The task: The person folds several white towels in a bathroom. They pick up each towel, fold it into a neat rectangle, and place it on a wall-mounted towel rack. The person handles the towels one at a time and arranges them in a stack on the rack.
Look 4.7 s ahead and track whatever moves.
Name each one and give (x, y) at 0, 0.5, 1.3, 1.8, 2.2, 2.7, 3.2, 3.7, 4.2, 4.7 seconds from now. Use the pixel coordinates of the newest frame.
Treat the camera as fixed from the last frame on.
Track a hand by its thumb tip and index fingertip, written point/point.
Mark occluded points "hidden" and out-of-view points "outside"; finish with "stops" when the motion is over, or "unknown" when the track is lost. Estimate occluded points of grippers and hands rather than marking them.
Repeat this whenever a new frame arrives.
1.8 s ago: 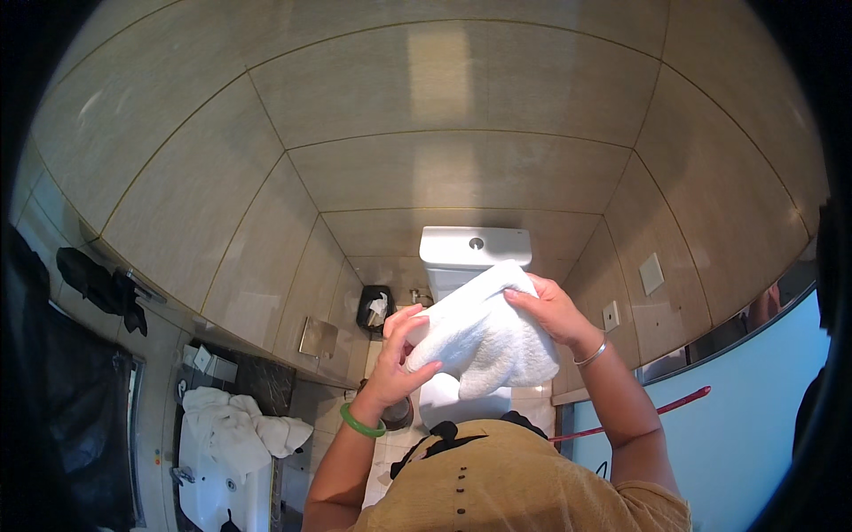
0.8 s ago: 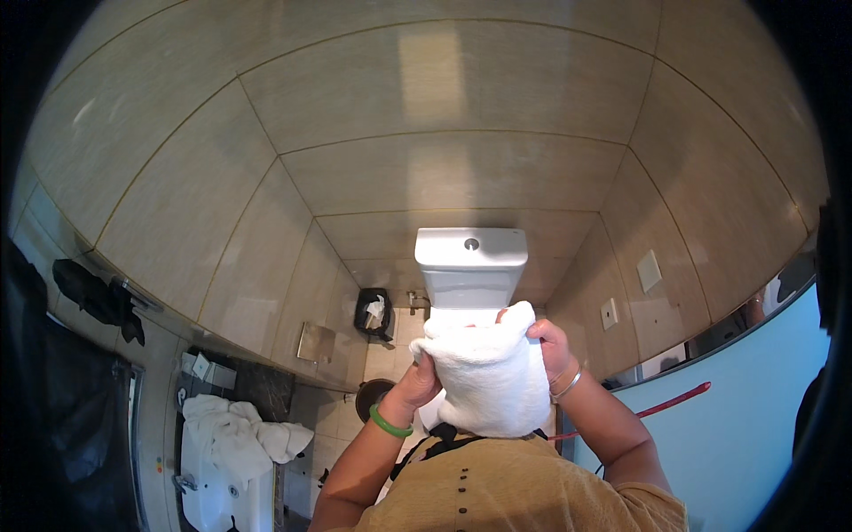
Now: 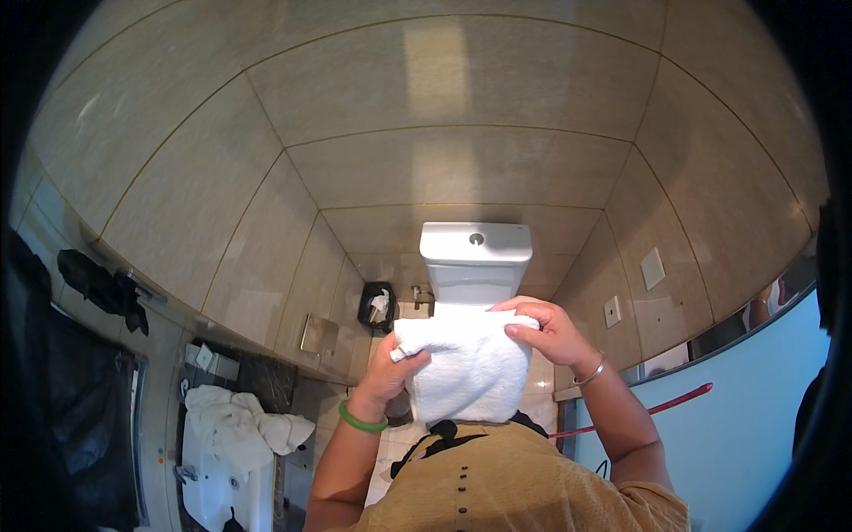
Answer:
small white hand towel: (469, 362) (450, 394) (457, 394) (460, 371) (473, 255) outside outside outside outside outside
left hand: (423, 352)/(427, 330) (458, 360)/(463, 346) (454, 361)/(458, 355) (455, 372)/(456, 343) (429, 222)/(430, 186) outside outside outside outside outside
right hand: (507, 331)/(500, 328) (466, 372)/(465, 351) (464, 362)/(468, 354) (477, 360)/(467, 300) (532, 251)/(501, 244) outside outside outside outside outside

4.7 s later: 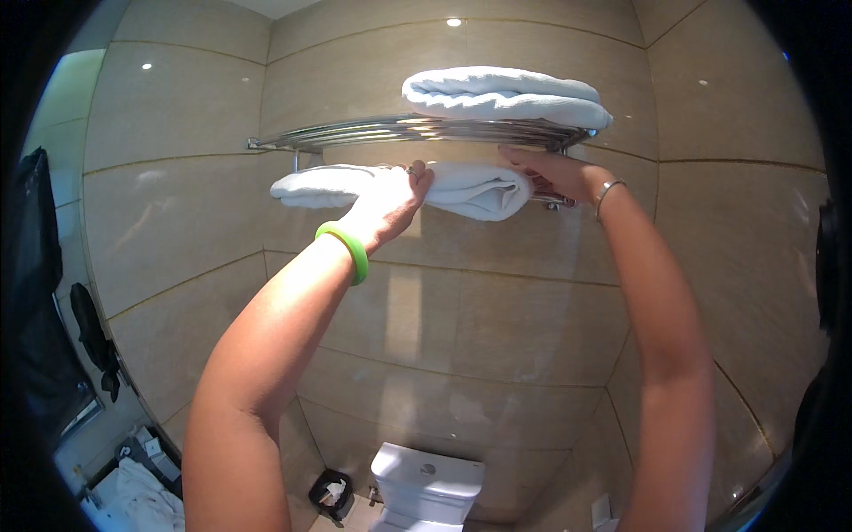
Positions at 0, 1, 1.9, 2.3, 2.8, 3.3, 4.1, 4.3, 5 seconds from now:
small white hand towel: (475, 190) (479, 191) (443, 182) (439, 191) stops
large white bath towel: (142, 500) (142, 500) (142, 500) (142, 500) (142, 500) (142, 500) (142, 500) (94, 480) (92, 450)
left hand: (412, 187)/(421, 175) (421, 207)/(426, 182) (364, 190)/(364, 184) (390, 262)/(392, 229) outside/(298, 529) outside outside/(145, 523) outside/(155, 523) (64, 426)/(62, 403)
right hand: (503, 164)/(504, 174) (494, 158)/(503, 165) (443, 184)/(458, 171) (454, 218)/(450, 183) outside outside outside outside outside

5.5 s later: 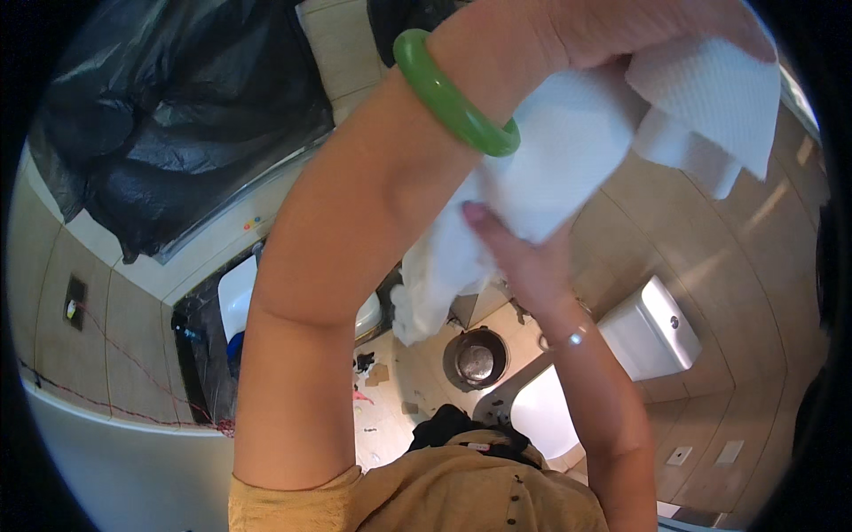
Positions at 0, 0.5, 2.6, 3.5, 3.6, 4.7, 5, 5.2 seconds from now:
large white bath towel: (552, 166) (705, 253) (711, 501) outside outside outside outside hidden
left hand: (763, 65)/(751, 48) (757, 118)/(756, 108) unknown
right hand: (478, 215)/(500, 173) (744, 278)/(714, 235) (596, 497)/(616, 469) outside outside outside unknown

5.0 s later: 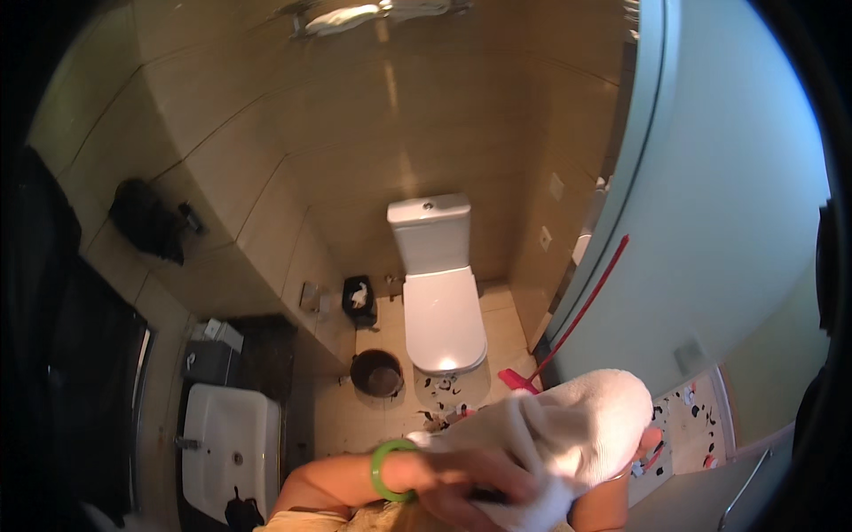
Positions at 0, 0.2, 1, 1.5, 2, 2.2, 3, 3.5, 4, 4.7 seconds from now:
large white bath towel: (552, 432) (563, 439) (571, 385) (534, 379) (499, 372) (493, 372) (482, 374) (488, 384) (561, 422) (619, 449)
left hand: (493, 527)/(507, 503) outside (544, 455)/(550, 399) (526, 375)/(523, 335) (465, 327)/(500, 296) (450, 328)/(492, 295) (459, 306)/(507, 285) (383, 285)/(416, 265) (432, 336)/(444, 327) (566, 468)/(581, 417)
right hand: (654, 397)/(615, 368) (658, 413)/(621, 378) (631, 420)/(609, 377) (595, 380)/(553, 375) (530, 421)/(547, 390) (534, 415)/(549, 388) (487, 475)/(498, 446) (579, 435)/(564, 423) (661, 431)/(634, 410) (675, 430)/(644, 399)

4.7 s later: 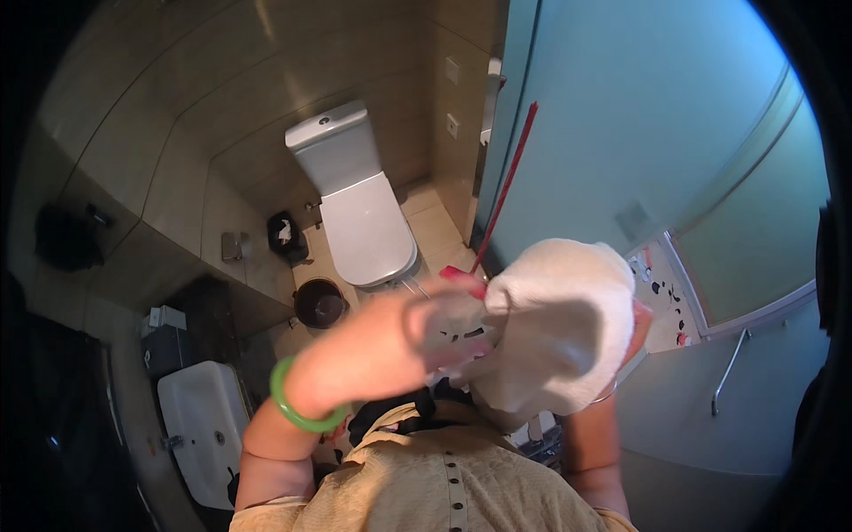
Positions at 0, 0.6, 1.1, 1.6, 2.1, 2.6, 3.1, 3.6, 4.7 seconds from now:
large white bath towel: (552, 326) (540, 305) (407, 294) (439, 290) (502, 369) (458, 347) (438, 333) (458, 345) (481, 343)
left hand: (482, 357)/(485, 287) (515, 351)/(511, 314) (323, 222)/(381, 192) (385, 222)/(416, 204) (501, 364)/(499, 254) (445, 290)/(431, 285) (381, 248)/(374, 265) (479, 354)/(483, 316) (474, 332)/(481, 341)
right hand: (625, 297)/(574, 261) (610, 288)/(579, 259) (534, 289)/(532, 316) (474, 325)/(461, 327) (453, 304)/(453, 334) (490, 394)/(484, 385) (468, 373)/(477, 353) (470, 346)/(483, 333) (518, 325)/(513, 308)

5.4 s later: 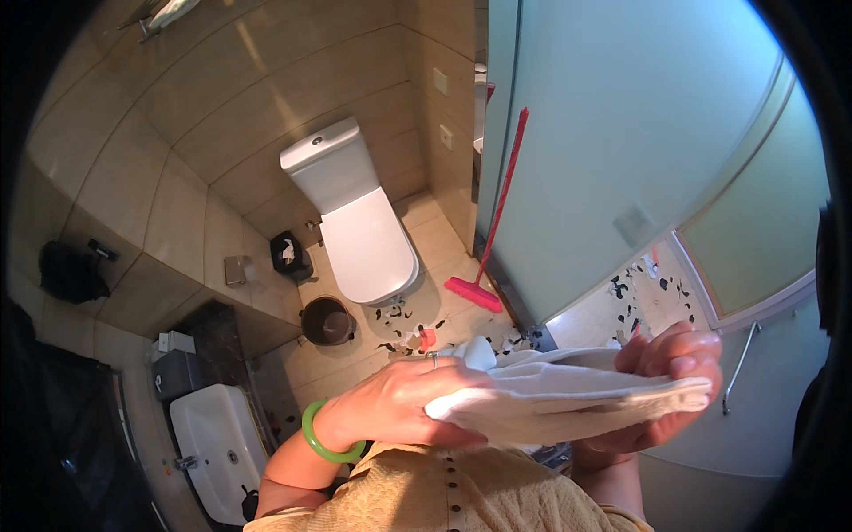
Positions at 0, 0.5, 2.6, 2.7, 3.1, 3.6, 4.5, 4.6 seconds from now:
large white bath towel: (559, 396) (600, 381) (513, 378) (510, 380) (589, 407) (551, 389) (435, 369) (409, 370)
left hand: (463, 422)/(484, 388) (461, 372)/(469, 352) (346, 333)/(351, 333) (345, 343)/(343, 341) (384, 397)/(388, 396) (320, 324)/(325, 317) (226, 281)/(239, 261) (197, 274)/(212, 255)
right hand: (640, 367)/(672, 352) (751, 360)/(785, 349) (769, 395)/(790, 402) (772, 393)/(791, 399) unknown

